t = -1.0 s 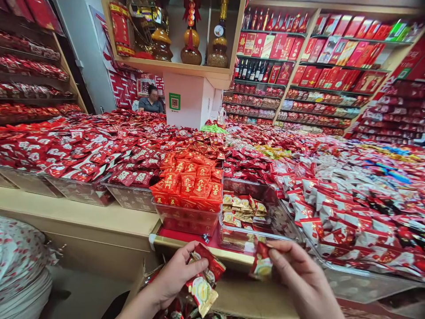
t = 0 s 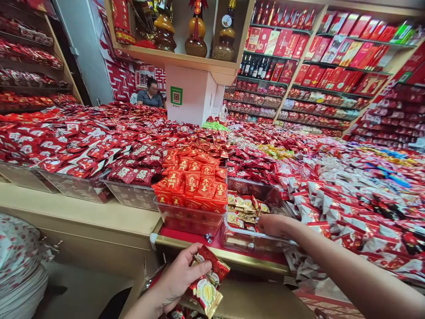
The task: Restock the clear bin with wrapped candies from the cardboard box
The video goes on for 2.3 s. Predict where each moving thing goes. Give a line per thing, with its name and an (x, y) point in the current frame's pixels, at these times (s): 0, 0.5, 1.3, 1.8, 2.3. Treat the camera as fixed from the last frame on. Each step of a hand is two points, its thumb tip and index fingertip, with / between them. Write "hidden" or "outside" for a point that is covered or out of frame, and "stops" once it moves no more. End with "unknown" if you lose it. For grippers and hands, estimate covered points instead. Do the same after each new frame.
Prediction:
bunch of red and gold wrapped candies: (209, 280) (209, 280) (226, 263) (263, 202) (250, 200)
left hand: (214, 264)/(211, 254) (215, 265)/(211, 256) (231, 248)/(225, 235) (267, 195)/(257, 189) (249, 190)/(246, 189)
right hand: (266, 231)/(265, 232) (265, 240)/(261, 240) (259, 235)/(256, 234) unknown

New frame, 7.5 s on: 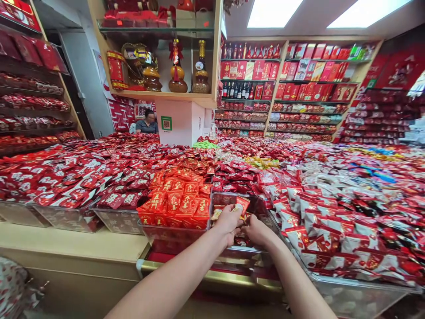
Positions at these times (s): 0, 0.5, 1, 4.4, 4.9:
left hand: (242, 208)/(241, 206) (247, 212)/(249, 216) (243, 208)/(242, 204) unknown
right hand: (243, 227)/(245, 222) (249, 228)/(247, 210) (242, 213)/(243, 211) unknown

